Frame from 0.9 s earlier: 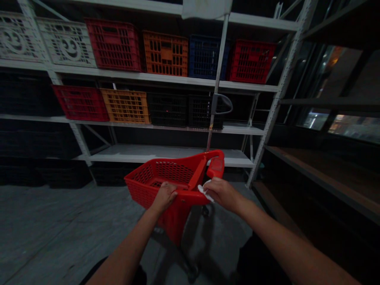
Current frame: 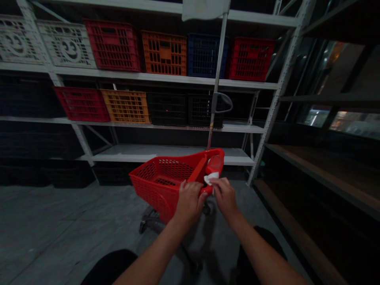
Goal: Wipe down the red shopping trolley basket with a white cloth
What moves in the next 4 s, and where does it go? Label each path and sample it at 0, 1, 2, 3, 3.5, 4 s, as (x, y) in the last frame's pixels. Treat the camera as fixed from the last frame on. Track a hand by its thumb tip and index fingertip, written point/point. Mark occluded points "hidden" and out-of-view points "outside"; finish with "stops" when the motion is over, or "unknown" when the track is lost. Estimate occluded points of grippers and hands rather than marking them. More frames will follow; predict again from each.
red shopping trolley: (177, 185) (180, 181) (183, 184) (186, 182) stops
white cloth: (211, 178) (202, 174) (200, 167) (182, 178) (204, 177) (205, 174)
left hand: (205, 192)/(205, 188) (194, 196)/(187, 199) (175, 194)/(171, 196) (177, 177)/(174, 184) (173, 175)/(169, 181) (169, 172)/(167, 179)
right hand: (216, 184)/(210, 183) (205, 177)/(200, 178) (199, 167)/(197, 169) (179, 188)/(174, 189) (206, 182)/(201, 178) (211, 171)/(207, 171)

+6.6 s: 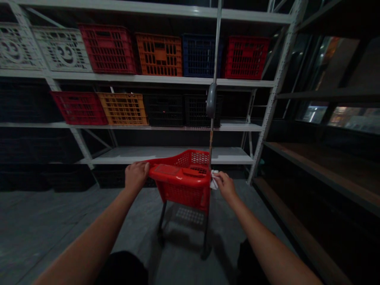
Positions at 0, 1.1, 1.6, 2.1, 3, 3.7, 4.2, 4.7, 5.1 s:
red shopping trolley: (186, 179) (179, 179) (179, 183) (181, 187) (190, 190) (191, 191) (187, 189) (187, 186) (187, 186)
white cloth: (214, 180) (193, 186) (193, 191) (197, 193) (195, 189) (170, 178) (168, 171) (173, 161) (172, 160)
left hand: (150, 166)/(151, 166) (184, 185)/(180, 193) (182, 189)/(179, 198) (173, 195)/(171, 203) (161, 192)/(161, 196) (160, 186)/(160, 189) (155, 186)/(151, 190) stops
right hand: (216, 178)/(213, 177) (195, 188)/(191, 186) (195, 195)/(191, 193) (201, 195)/(198, 192) (196, 190)/(191, 189) (170, 179)/(165, 181) (169, 174)/(165, 175) (171, 163)/(170, 165) (169, 168)/(166, 170)

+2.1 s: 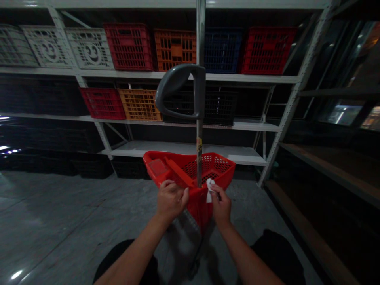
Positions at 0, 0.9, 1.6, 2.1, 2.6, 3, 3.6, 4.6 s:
red shopping trolley: (195, 182) (204, 186) (205, 187) (202, 187) stops
white cloth: (210, 189) (207, 185) (183, 173) (181, 165) (186, 156) (185, 155) (174, 172) (185, 154)
left hand: (187, 189)/(185, 197) (175, 185)/(175, 189) (174, 179)/(173, 182) (169, 178)/(165, 182) stops
right hand: (214, 192)/(210, 189) (208, 186)/(203, 185) (183, 173)/(178, 175) (181, 168)/(178, 169) (184, 158)/(182, 160) (181, 163)/(178, 165) (178, 174)/(171, 177) (181, 154)/(182, 152)

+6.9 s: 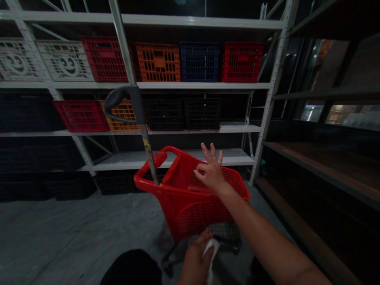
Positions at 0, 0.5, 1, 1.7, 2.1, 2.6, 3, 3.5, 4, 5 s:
red shopping trolley: (196, 195) (196, 195) (196, 195) (197, 190) (197, 190) (208, 188) (218, 190) (210, 189) (207, 185) (210, 185)
white cloth: (211, 253) (201, 240) (206, 237) (178, 189) (205, 195) (206, 192) (200, 187) (233, 200) (246, 198) (191, 181)
left hand: (214, 247)/(216, 237) (198, 232)/(200, 229) (204, 231)/(202, 235) (164, 179)/(160, 181) (166, 178)/(161, 180) (178, 177)/(172, 179) (185, 176)/(179, 176) (179, 175)/(174, 175) (179, 172)/(174, 172) (178, 170)/(173, 170)
right hand: (196, 171)/(199, 174) (193, 192)/(191, 189) (206, 230)/(205, 225) (181, 196)/(171, 185) (213, 202)/(202, 190) (216, 201)/(205, 189) (203, 194)/(196, 183) (240, 209)/(228, 197) (254, 206)/(243, 193) (192, 187)/(185, 178)

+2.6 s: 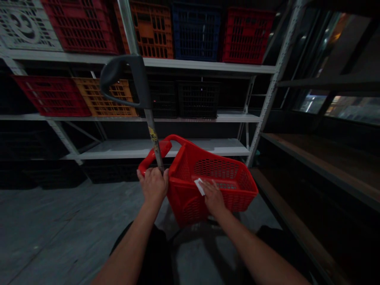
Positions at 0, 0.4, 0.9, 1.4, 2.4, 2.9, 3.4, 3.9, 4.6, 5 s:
red shopping trolley: (202, 182) (212, 184) (204, 183) (201, 178) (204, 178) (200, 176) (201, 173) (198, 171) (195, 171) (194, 171)
white cloth: (199, 186) (192, 180) (227, 194) (240, 191) (183, 174) (224, 189) (226, 187) (231, 199) (221, 199) (213, 202)
left hand: (168, 171)/(162, 172) (176, 170)/(170, 170) (170, 168)/(164, 168) (170, 165)/(164, 165) (169, 163)/(164, 162) (168, 161)/(164, 160) (205, 177)/(203, 168) (206, 181)/(203, 181) (206, 187)/(205, 190) (202, 187)/(201, 190)
right hand: (210, 194)/(198, 182) (196, 188)/(189, 177) (233, 203)/(222, 191) (247, 199)/(238, 186) (184, 180)/(177, 171) (231, 197)/(220, 186) (227, 195)/(219, 182) (238, 206)/(229, 202) (225, 207)/(216, 197) (209, 211)/(208, 200)

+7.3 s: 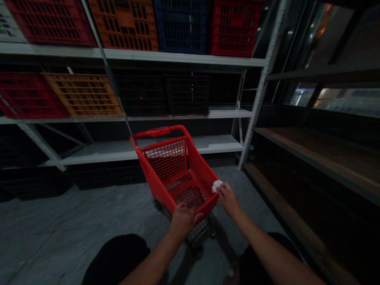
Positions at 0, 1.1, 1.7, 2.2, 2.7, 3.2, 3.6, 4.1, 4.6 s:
red shopping trolley: (178, 176) (176, 179) (175, 176) (174, 177) (180, 175) (185, 171) (187, 171) (185, 174) (185, 174)
white cloth: (217, 186) (208, 192) (200, 183) (193, 195) (187, 204) (181, 196) (198, 175) (201, 173) (193, 176)
left hand: (202, 212)/(193, 214) (183, 216)/(177, 220) (198, 206)/(192, 210) (186, 219)/(178, 219) (176, 217)/(172, 218) (178, 203)/(177, 208) (176, 200)/(172, 209) (168, 202)/(165, 211) (169, 193)/(167, 195)
right hand: (218, 190)/(214, 191) (211, 194)/(208, 195) (202, 184)/(198, 184) (196, 200)/(190, 200) (190, 212)/(183, 210) (180, 206)/(173, 204) (200, 179)/(194, 177) (203, 176)/(197, 174) (190, 182)/(184, 179)

